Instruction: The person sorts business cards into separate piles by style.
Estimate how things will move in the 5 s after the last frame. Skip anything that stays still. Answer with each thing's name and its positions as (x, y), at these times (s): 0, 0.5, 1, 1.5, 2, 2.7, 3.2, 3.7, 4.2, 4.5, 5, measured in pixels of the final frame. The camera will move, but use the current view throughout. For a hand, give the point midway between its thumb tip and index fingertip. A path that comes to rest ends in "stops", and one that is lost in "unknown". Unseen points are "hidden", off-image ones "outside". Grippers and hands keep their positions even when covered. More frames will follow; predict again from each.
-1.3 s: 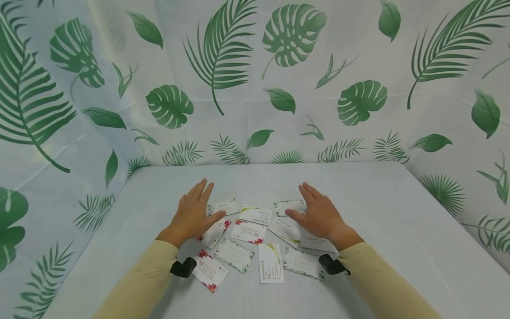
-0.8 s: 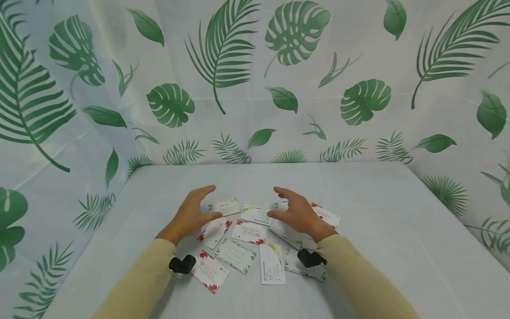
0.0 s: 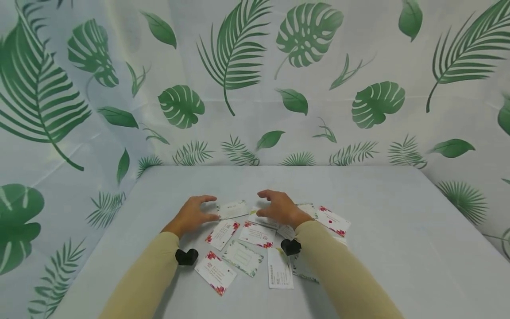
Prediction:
green leaf-bordered business card: (232, 210) (232, 210) (231, 209) (229, 203) (227, 200) stops
left hand: (227, 207) (231, 209) (230, 209) (229, 202) (226, 199) (225, 196) (235, 190) (270, 199) (293, 210) stops
right hand: (266, 202) (256, 203) (253, 206) (251, 203) (248, 200) (246, 200) (262, 198) (303, 203) (320, 207) stops

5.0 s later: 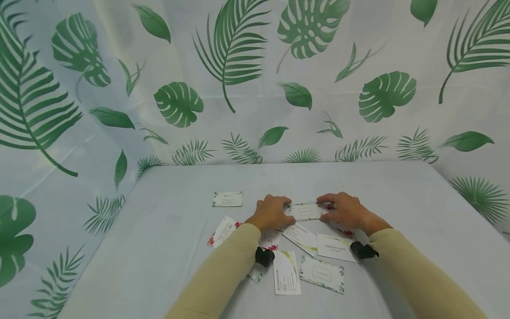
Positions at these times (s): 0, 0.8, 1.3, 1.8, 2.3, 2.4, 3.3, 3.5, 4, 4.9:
green leaf-bordered business card: (304, 211) (304, 212) (298, 209) (274, 201) (250, 197) (245, 195) (227, 198) stops
left hand: (302, 210) (301, 210) (295, 206) (272, 198) (249, 194) (243, 194) (226, 195) (225, 196) (225, 197) (230, 198)
right hand: (326, 209) (324, 209) (319, 206) (296, 200) (272, 195) (266, 194) (249, 195) (248, 196) (248, 197) (258, 203)

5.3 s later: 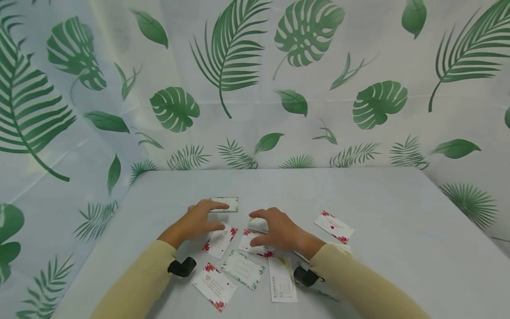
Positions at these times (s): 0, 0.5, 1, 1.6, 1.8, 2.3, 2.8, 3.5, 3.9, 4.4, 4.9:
green leaf-bordered business card: (243, 269) (243, 269) (243, 272) (243, 272) (243, 271) (243, 268) (242, 264) (236, 238) (230, 222) (224, 206) (222, 203)
left hand: (236, 216) (242, 251) (242, 261) (242, 262) (242, 262) (242, 263) (241, 257) (232, 234) (226, 219) (220, 204) (219, 201)
right hand: (258, 228) (259, 269) (259, 279) (262, 274) (263, 273) (265, 269) (265, 264) (259, 237) (252, 221) (245, 205) (243, 201)

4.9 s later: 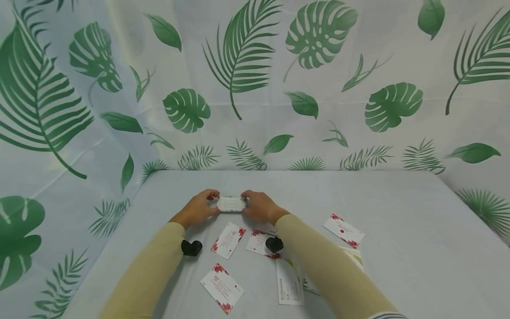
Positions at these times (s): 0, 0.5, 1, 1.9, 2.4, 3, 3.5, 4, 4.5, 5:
green leaf-bordered business card: (311, 285) (311, 285) (311, 285) (311, 285) (311, 285) (311, 285) (336, 288) (336, 286) (326, 273) (296, 243)
left hand: (228, 201) (229, 202) (229, 202) (254, 204) (290, 239) (321, 273) (324, 278) (324, 277) (315, 264) (289, 239)
right hand: (251, 202) (252, 202) (252, 203) (279, 203) (315, 237) (341, 281) (343, 290) (345, 285) (341, 270) (319, 241)

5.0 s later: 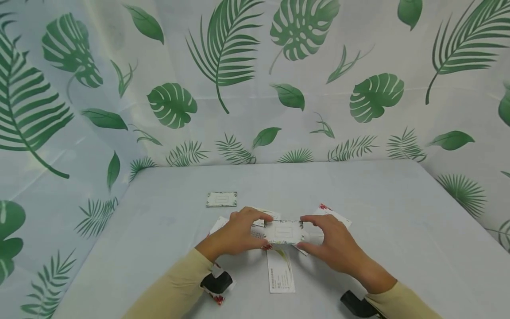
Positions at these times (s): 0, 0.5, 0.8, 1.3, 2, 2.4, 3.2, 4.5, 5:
green leaf-bordered business card: (283, 232) (245, 207) (233, 199) (222, 196) (218, 194) (217, 195) (215, 199) stops
white business card with yellow-green swoosh: (269, 215) (269, 215) (269, 215) (269, 215) (269, 215) (269, 215) (269, 215) (258, 204) (253, 200)
left hand: (279, 230) (249, 207) (236, 199) (224, 198) (220, 197) (220, 196) (255, 210) (260, 202) (255, 199)
right hand: (307, 231) (273, 208) (258, 200) (243, 196) (240, 197) (240, 197) (277, 212) (276, 203) (272, 199)

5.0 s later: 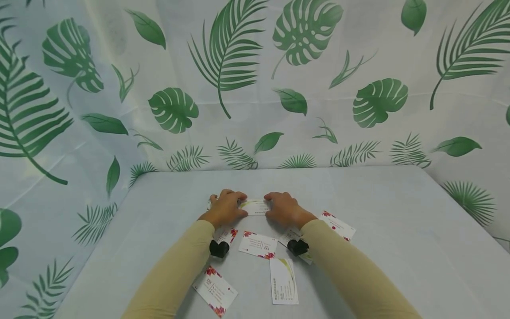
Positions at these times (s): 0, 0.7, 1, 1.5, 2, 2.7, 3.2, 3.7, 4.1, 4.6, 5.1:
white business card with yellow-green swoosh: (289, 241) (289, 241) (289, 241) (289, 241) (297, 245) (296, 241) (287, 226) (265, 208) (259, 207) (254, 206) (254, 206)
left hand: (256, 205) (259, 204) (273, 211) (298, 233) (300, 236) (298, 231) (284, 220) (265, 205) (259, 203) stops
right hand: (274, 205) (277, 207) (288, 219) (312, 246) (313, 247) (313, 240) (306, 224) (287, 207) (280, 205) stops

